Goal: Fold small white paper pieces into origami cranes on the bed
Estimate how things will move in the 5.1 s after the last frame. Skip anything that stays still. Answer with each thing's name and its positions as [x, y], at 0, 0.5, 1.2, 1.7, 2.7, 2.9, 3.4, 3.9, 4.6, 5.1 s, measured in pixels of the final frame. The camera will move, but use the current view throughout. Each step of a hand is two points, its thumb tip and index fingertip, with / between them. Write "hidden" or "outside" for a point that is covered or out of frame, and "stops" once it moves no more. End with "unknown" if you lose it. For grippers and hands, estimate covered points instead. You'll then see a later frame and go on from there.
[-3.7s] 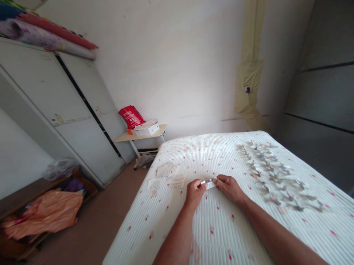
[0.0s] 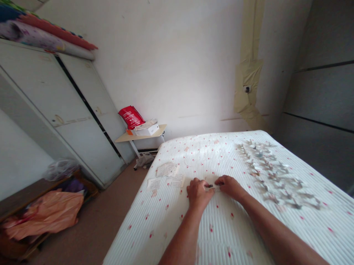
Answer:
left hand: [212, 189]/[208, 187] [209, 192]/[207, 186] [203, 192]/[205, 186] [204, 191]/[205, 186] [203, 192]/[205, 186] [204, 191]/[206, 186] [207, 189]/[206, 186] [201, 189]/[205, 185] [219, 201]/[215, 185] [220, 202]/[215, 185]
right hand: [223, 187]/[215, 184] [222, 189]/[216, 185] [222, 189]/[216, 185] [219, 187]/[216, 186] [224, 187]/[215, 184] [219, 185]/[216, 187] [216, 184]/[217, 185] [218, 182]/[218, 185] [219, 183]/[219, 185] [223, 183]/[220, 184]

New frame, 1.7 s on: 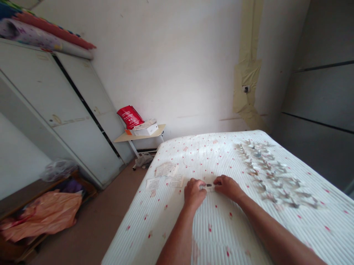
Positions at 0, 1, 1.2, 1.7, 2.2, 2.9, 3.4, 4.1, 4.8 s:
left hand: [203, 190]/[204, 186] [202, 192]/[204, 186] [203, 191]/[205, 186] [205, 189]/[205, 186] [200, 189]/[204, 185] [218, 201]/[214, 185] [219, 202]/[214, 185] [218, 207]/[213, 184] unknown
right hand: [218, 187]/[215, 185] [222, 187]/[214, 184] [218, 185]/[215, 186] [214, 184]/[216, 185] [217, 182]/[217, 185] [218, 183]/[217, 185] [221, 183]/[219, 183] [216, 199]/[213, 184] [216, 200]/[213, 184]

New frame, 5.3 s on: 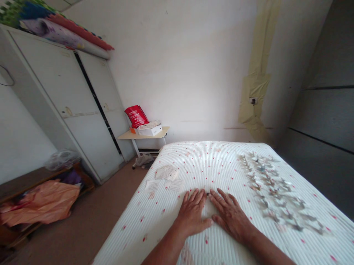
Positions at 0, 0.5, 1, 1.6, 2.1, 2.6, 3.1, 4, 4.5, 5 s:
left hand: [213, 222]/[208, 194] [213, 221]/[208, 194] [204, 205]/[203, 188] [203, 201]/[203, 186] [203, 201]/[204, 190] [203, 200]/[204, 191] [201, 200]/[205, 195] [202, 198]/[203, 199] [200, 195]/[201, 199] [202, 197]/[207, 198]
right hand: [216, 215]/[209, 196] [217, 212]/[211, 199] [218, 198]/[216, 186] [215, 196]/[212, 188] [216, 197]/[210, 189] [215, 197]/[211, 187] [217, 197]/[214, 196] [216, 193]/[218, 194] stops

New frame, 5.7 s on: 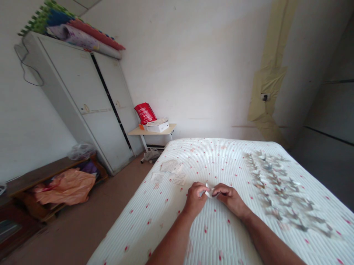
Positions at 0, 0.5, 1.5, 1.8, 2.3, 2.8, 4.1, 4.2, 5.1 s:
right hand: [216, 195]/[213, 197] [218, 194]/[214, 188] [216, 193]/[217, 193] [217, 189]/[219, 191] [219, 189]/[218, 189] [221, 188]/[215, 188] [216, 194]/[216, 195] stops

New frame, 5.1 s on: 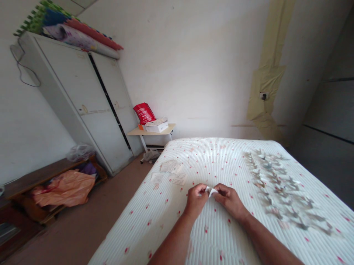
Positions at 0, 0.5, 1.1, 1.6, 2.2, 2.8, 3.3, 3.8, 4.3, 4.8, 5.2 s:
left hand: [208, 192]/[211, 192] [209, 193]/[208, 197] [208, 194]/[209, 202] [209, 194]/[210, 200] [209, 199]/[211, 198] [209, 199]/[209, 198] [211, 197]/[210, 191] [210, 199]/[211, 188] [206, 194]/[207, 183] [206, 194]/[209, 182] [210, 197]/[209, 181]

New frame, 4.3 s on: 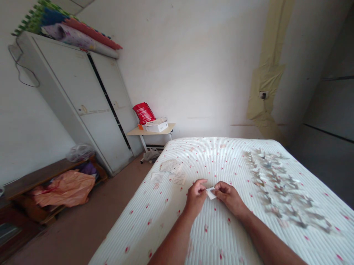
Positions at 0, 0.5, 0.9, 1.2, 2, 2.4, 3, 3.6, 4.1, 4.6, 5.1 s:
small white printed paper: [211, 193] [213, 195] [213, 194] [212, 194] [213, 201] [214, 202] [213, 201] [211, 200] [212, 203] [210, 203] [211, 200]
left hand: [206, 193]/[207, 182] [206, 193]/[209, 181] [210, 196]/[209, 181] [209, 197]/[211, 183] [209, 197]/[211, 182] [210, 198]/[211, 181] [210, 197]/[209, 178] [207, 197]/[207, 179] [205, 197]/[209, 181] [204, 199]/[209, 200] [207, 203]/[211, 200]
right hand: [213, 190]/[218, 194] [213, 190]/[216, 194] [214, 188]/[217, 193] [213, 189]/[216, 195] [213, 193]/[216, 199] [214, 195]/[216, 199] [217, 195]/[218, 200] [220, 194]/[219, 197] [215, 196]/[213, 199] [215, 196]/[214, 198] [218, 196]/[216, 196]

